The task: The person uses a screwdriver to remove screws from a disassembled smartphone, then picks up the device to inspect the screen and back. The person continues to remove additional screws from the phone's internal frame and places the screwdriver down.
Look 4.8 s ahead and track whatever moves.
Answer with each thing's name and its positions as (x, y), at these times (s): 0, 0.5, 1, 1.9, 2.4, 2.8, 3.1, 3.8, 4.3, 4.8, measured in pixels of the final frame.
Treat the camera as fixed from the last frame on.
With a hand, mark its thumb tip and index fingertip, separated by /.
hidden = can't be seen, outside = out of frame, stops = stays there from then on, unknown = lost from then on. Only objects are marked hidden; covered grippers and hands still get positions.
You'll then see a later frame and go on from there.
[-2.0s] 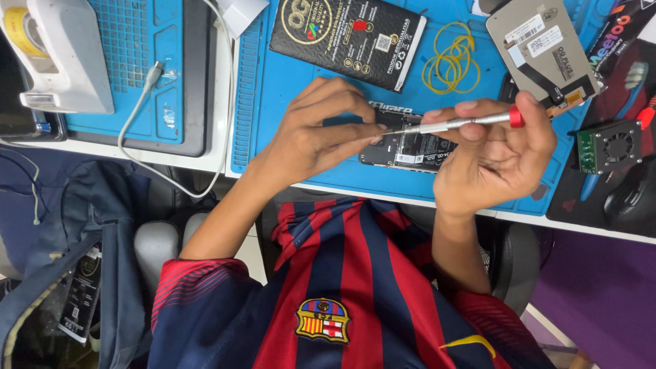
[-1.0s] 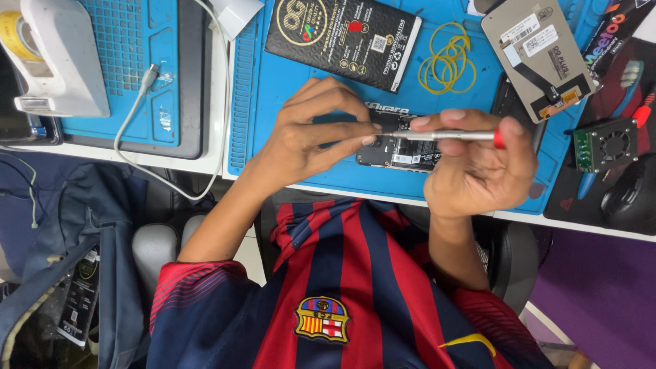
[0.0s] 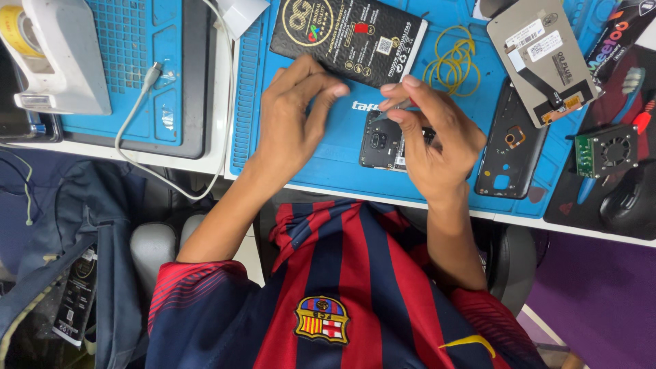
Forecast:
silver screwdriver with red cap: (395, 109) (387, 112) (388, 106) (475, 129) (561, 124) (569, 117) (567, 113) (569, 112) stops
black smartphone without back cover: (402, 144) (402, 144) (402, 144) (448, 147) (537, 103) (546, 96) (542, 93) stops
left hand: (339, 87)/(342, 86) (349, 89)/(353, 82) (353, 104)/(355, 91) (396, 175)/(399, 103) (562, 103)/(539, 21) (579, 95)/(554, 9) (584, 91)/(548, 6) (575, 89)/(535, 6) (583, 87)/(541, 5) (582, 85)/(536, 6)
right hand: (387, 107)/(408, 75) (368, 124)/(385, 87) (365, 120)/(388, 81) (435, 166)/(441, 136) (528, 122)/(526, 106) (541, 115)/(534, 101) (537, 113)/(529, 99) (537, 111)/(532, 95) stops

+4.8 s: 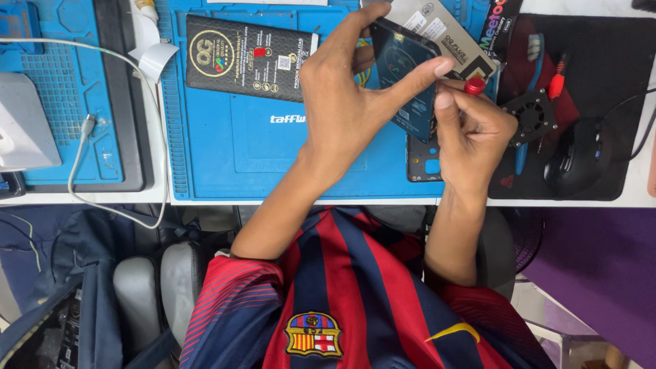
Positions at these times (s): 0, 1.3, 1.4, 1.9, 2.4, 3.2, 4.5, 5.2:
silver screwdriver with red cap: (475, 87) (477, 81) (478, 80) (455, 126) (432, 165) (437, 172) (415, 157) (429, 173)
black smartphone without back cover: (407, 79) (414, 77) (417, 76) (423, 75) (399, 114) (387, 134) (373, 117) (385, 114)
left hand: (441, 66)/(382, 9) (432, 59)/outside (425, 55)/outside (434, 88)/outside (427, 157)/(356, 30) (411, 183)/(329, 57) (407, 176)/(304, 46) (403, 175)/(347, 65)
right hand: (442, 95)/(438, 83) (449, 90)/(439, 81) (453, 87)/(442, 80) (460, 80)/(442, 93) (442, 124)/(421, 118) (432, 150)/(418, 139) (419, 123)/(401, 123) (427, 139)/(416, 127)

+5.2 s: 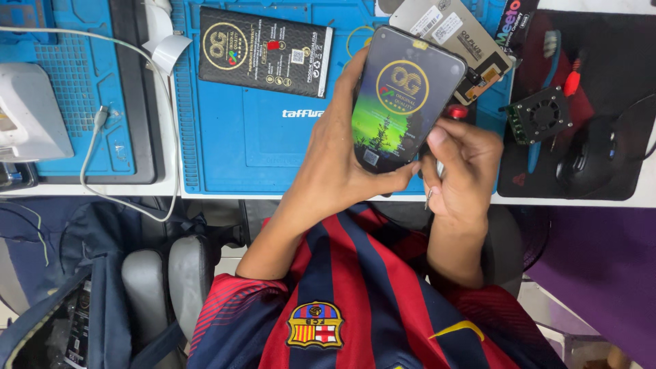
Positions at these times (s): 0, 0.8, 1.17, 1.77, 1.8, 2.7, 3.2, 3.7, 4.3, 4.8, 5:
silver screwdriver with red cap: (440, 166) (464, 126) (468, 126) (465, 122) (466, 122) (472, 123) (469, 122) (471, 122) (474, 122) stops
left hand: (414, 167)/(360, 54) (412, 179)/(365, 57) (414, 176)/(365, 55) (413, 175)/(362, 56) (413, 175)/(362, 56) (416, 178)/(366, 57) (416, 176)/(367, 56) (417, 178)/(368, 58) stops
right hand: (438, 132)/(427, 119) (432, 147)/(431, 134) (434, 145)/(434, 131) (434, 142)/(434, 126) (434, 142)/(434, 126) (438, 145)/(435, 131) stops

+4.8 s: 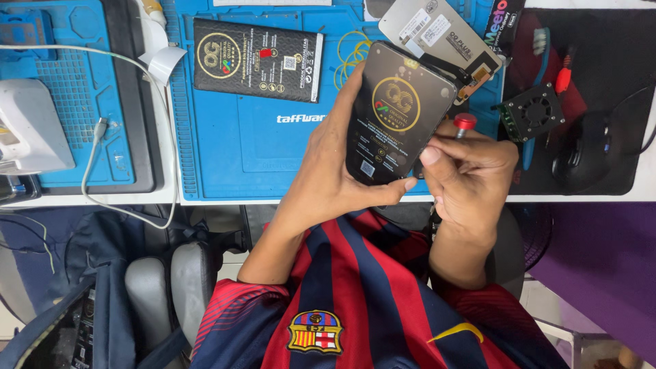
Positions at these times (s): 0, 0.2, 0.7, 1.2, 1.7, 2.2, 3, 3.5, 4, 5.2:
silver screwdriver with red cap: (463, 126) (465, 124) (464, 123) (465, 124) (464, 123) (462, 126) (445, 155) (443, 158) (443, 159) hidden
black smartphone without back cover: (392, 118) (392, 116) (391, 115) (392, 117) (390, 119) (392, 123) (401, 145) stops
left hand: (409, 185)/(358, 68) (412, 180)/(355, 65) (411, 182)/(357, 66) (410, 184)/(356, 69) (409, 184)/(357, 70) (408, 188)/(360, 71) (404, 219)/(392, 95) (403, 222)/(392, 97) (400, 219)/(388, 101) (405, 222)/(387, 102)
right hand: (428, 151)/(426, 137) (431, 148)/(429, 134) (427, 146)/(424, 136) (428, 150)/(427, 138) (427, 151)/(425, 137) (426, 156)/(425, 142) (425, 183)/(440, 76) (423, 185)/(437, 94) (421, 188)/(433, 97) (423, 186)/(433, 84)

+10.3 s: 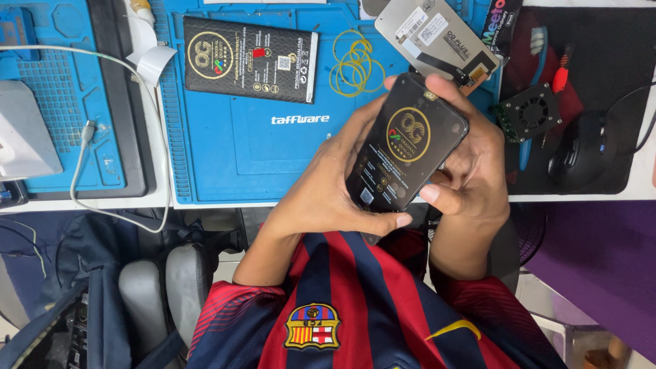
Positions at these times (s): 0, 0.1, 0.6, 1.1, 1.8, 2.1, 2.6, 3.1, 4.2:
silver screwdriver with red cap: hidden hidden hidden hidden hidden hidden hidden (423, 159) (377, 153)
black smartphone without back cover: (400, 150) (400, 150) (400, 150) (400, 149) (401, 149) (401, 149) (400, 149) (345, 143) (323, 163)
left hand: (404, 225)/(389, 99) (404, 224)/(388, 98) (404, 224)/(390, 98) (406, 225)/(388, 99) (404, 226)/(389, 100) (406, 225)/(389, 98) (403, 223)/(386, 101) (373, 194)/(320, 73) (297, 192)/(279, 132)
right hand: (423, 188)/(436, 84) (423, 188)/(435, 84) (424, 188)/(436, 84) (425, 189)/(436, 83) (425, 189)/(435, 83) (427, 189)/(437, 83) (424, 189)/(436, 83) (399, 229)/(405, 80) (357, 192)/(360, 130)

